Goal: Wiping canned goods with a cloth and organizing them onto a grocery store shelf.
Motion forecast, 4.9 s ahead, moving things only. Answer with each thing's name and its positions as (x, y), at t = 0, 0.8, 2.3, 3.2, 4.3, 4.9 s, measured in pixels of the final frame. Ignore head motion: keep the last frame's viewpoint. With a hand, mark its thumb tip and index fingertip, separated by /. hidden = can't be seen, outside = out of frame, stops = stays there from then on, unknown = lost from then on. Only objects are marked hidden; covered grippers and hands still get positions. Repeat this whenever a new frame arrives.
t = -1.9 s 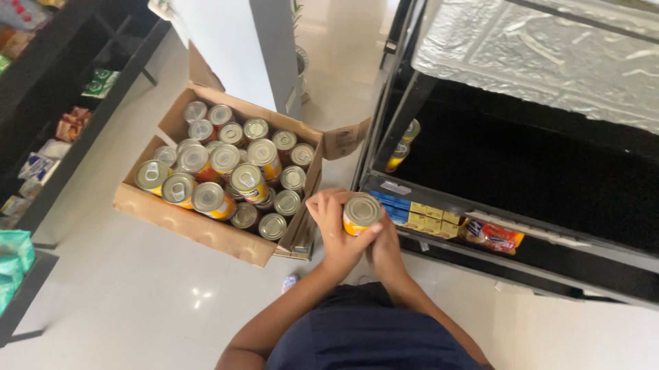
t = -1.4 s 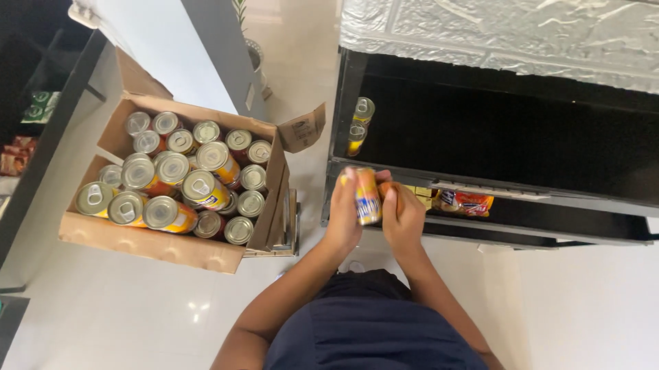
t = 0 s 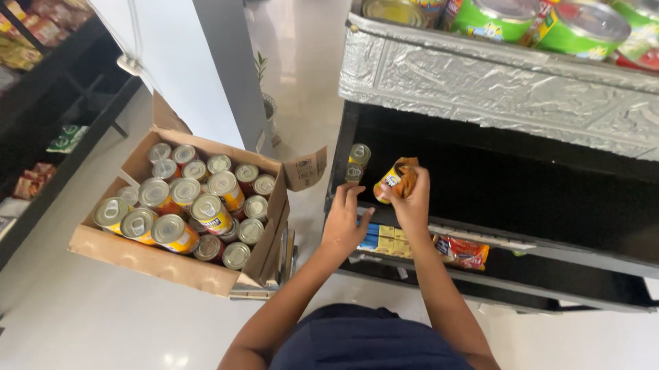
orange cloth: (408, 176) (387, 149) (371, 149) (373, 202) (301, 225) (412, 228)
yellow-labeled can: (390, 183) (378, 167) (361, 166) (353, 168) stops
yellow-labeled can: (226, 190) (226, 190) (226, 190) (226, 190) (276, 237) (384, 257)
left hand: (372, 212)/(361, 188) (375, 193)/(372, 165) (368, 191)/(367, 173) (327, 232)/(330, 215) (291, 259)/(279, 213) (394, 264)/(385, 246)
right hand: (382, 184)/(403, 169) (377, 146)/(390, 133) (356, 156)/(358, 154) (359, 192)/(367, 191) (291, 214)/(290, 209) (398, 217)/(404, 220)

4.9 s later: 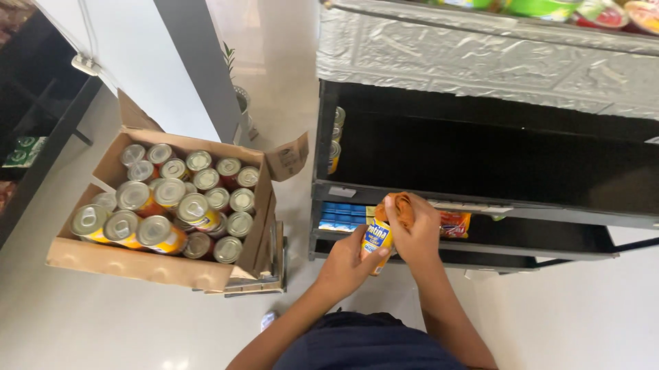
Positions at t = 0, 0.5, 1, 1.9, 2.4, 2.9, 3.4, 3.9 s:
orange cloth: (401, 210) (449, 224) (412, 250) (371, 221) (360, 219) (379, 170) (348, 162) (344, 155)
yellow-labeled can: (376, 242) (416, 259) (379, 223) (340, 214) (340, 205) (363, 169) (341, 162) (341, 164)
left hand: (387, 248)/(376, 231) (425, 255)/(423, 241) (364, 210)/(387, 210) (329, 207)/(333, 188) (346, 202)/(338, 187) (358, 197)/(349, 168) (347, 188)/(342, 165) (348, 192)/(342, 167)
right hand: (386, 201)/(392, 203) (446, 219)/(441, 218) (405, 250)/(402, 247) (362, 217)/(359, 198) (350, 214)/(351, 203) (362, 174)/(377, 154) (344, 177)/(335, 146) (342, 167)/(340, 136)

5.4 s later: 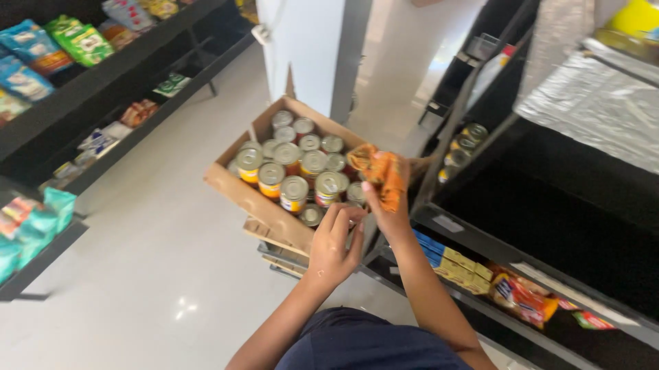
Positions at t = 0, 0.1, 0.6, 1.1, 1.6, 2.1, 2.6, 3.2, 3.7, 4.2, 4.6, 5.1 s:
orange cloth: (381, 174) (341, 174) (395, 204) (507, 287) (537, 310) (495, 310) (581, 320) (530, 291) (508, 290) (521, 230) (477, 190) (458, 196)
yellow-labeled can: (329, 190) (327, 189) (364, 209) (431, 280) (478, 314) (488, 276) (490, 287) (522, 320) (488, 277) (510, 216) (471, 187) (480, 202)
left hand: (360, 227)/(362, 215) (335, 221)/(335, 209) (357, 230)/(350, 189) (436, 293)/(439, 292) (493, 325)/(487, 310) (481, 263)/(510, 279) (493, 287)/(496, 280) (556, 354)/(528, 306) (535, 312)/(520, 270) (494, 243)/(503, 203) (473, 232)/(473, 201) (445, 239)/(446, 211)
right hand: (366, 181)/(379, 158) (326, 185)/(346, 155) (379, 206)/(391, 195) (540, 283)/(486, 290) (563, 311)/(545, 300) (492, 315)/(488, 304) (602, 326)/(591, 304) (547, 303)/(519, 287) (493, 274)/(487, 263) (500, 220)/(522, 207) (463, 194)/(486, 174) (448, 196)/(466, 181)

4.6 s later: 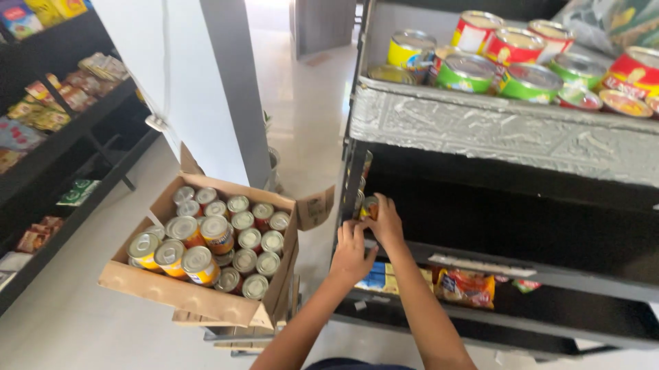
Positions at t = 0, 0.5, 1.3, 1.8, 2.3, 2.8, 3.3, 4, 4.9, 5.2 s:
orange cloth: (374, 210) (332, 225) (227, 266) (341, 290) (439, 303) (463, 342) (497, 344) (454, 310) (417, 254) (422, 250)
yellow-labeled can: (369, 209) (378, 219) stops
yellow-labeled can: (201, 266) (201, 266) (217, 285) (322, 296) (405, 325) (440, 298) (434, 293) (435, 304) (400, 266) (389, 265)
left hand: (375, 249)/(365, 222) (326, 267)/(316, 242) (229, 291)/(200, 276) (335, 308)/(326, 275) (412, 327)/(411, 303) (420, 283)/(449, 288) (416, 283)/(438, 278) (465, 312)/(445, 281) (390, 249)/(399, 231) (394, 258)/(398, 243)
right hand: (364, 216)/(376, 194) (325, 227)/(331, 210) (217, 281)/(212, 270) (335, 277)/(330, 284) (462, 285)/(439, 306) (449, 325)/(448, 317) (495, 334)/(487, 324) (457, 304)/(438, 294) (420, 262)/(403, 256) (404, 258)/(395, 274)

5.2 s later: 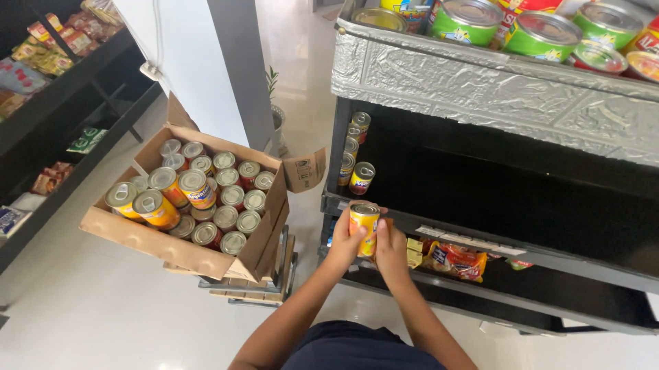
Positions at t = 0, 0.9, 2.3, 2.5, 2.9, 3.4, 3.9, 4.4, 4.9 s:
orange cloth: (401, 215) (414, 203) (371, 183) (319, 199) (234, 163) (169, 176) (180, 181) (241, 203) (345, 215)
yellow-labeled can: (361, 178) (366, 172) (374, 151) stops
yellow-labeled can: (364, 227) (393, 192) (362, 174) (367, 171) stops
yellow-labeled can: (167, 184) (167, 184) (167, 184) (167, 184) (167, 184) (159, 199) (159, 203) (236, 225) (320, 272)
yellow-labeled can: (198, 190) (198, 190) (198, 190) (198, 190) (198, 190) (179, 187) (182, 190) (240, 197) (337, 241)
left hand: (364, 219)/(372, 206) (367, 192)/(372, 177) (350, 214)/(353, 204) (298, 218)/(301, 212) (207, 211)/(206, 205) (161, 213)/(144, 185) (168, 209)/(146, 184) (247, 232)/(225, 190) (316, 289)/(340, 251)
right hand: (381, 222)/(372, 237) (396, 198)/(408, 178) (365, 179)/(371, 179) (308, 191)/(310, 187) (226, 160)/(229, 150) (164, 194)/(146, 170) (191, 198)/(155, 175) (238, 231)/(205, 197) (327, 220)/(331, 206)

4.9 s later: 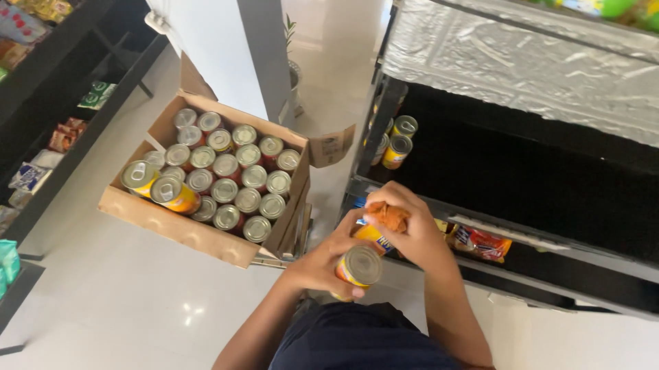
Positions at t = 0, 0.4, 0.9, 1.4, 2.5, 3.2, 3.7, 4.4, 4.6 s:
orange cloth: (388, 216) (441, 245) (460, 255) (469, 243) (365, 213) (433, 244) (442, 270) (452, 264) (425, 265)
yellow-labeled can: (356, 272) (392, 290) (426, 315) (407, 319) (313, 238) (365, 263) (390, 272) (387, 258) (377, 252)
yellow-labeled can: (373, 237) (406, 245) (435, 269) (415, 262) (338, 200) (396, 231) (410, 245) (414, 234) (410, 231)
left hand: (356, 296)/(379, 253) (401, 310)/(418, 266) (436, 337)/(449, 305) (422, 346)/(437, 312) (287, 219)/(328, 223) (348, 243)/(381, 247) (387, 264)/(413, 253) (374, 237)/(410, 252) (357, 230)/(393, 241)
right hand: (367, 220)/(373, 205) (419, 230)/(413, 225) (457, 246)/(432, 248) (509, 233)/(479, 253) (359, 244)/(351, 222) (452, 245)/(437, 230) (423, 255)/(422, 263) (457, 268)/(444, 253) (408, 272)/(403, 266)

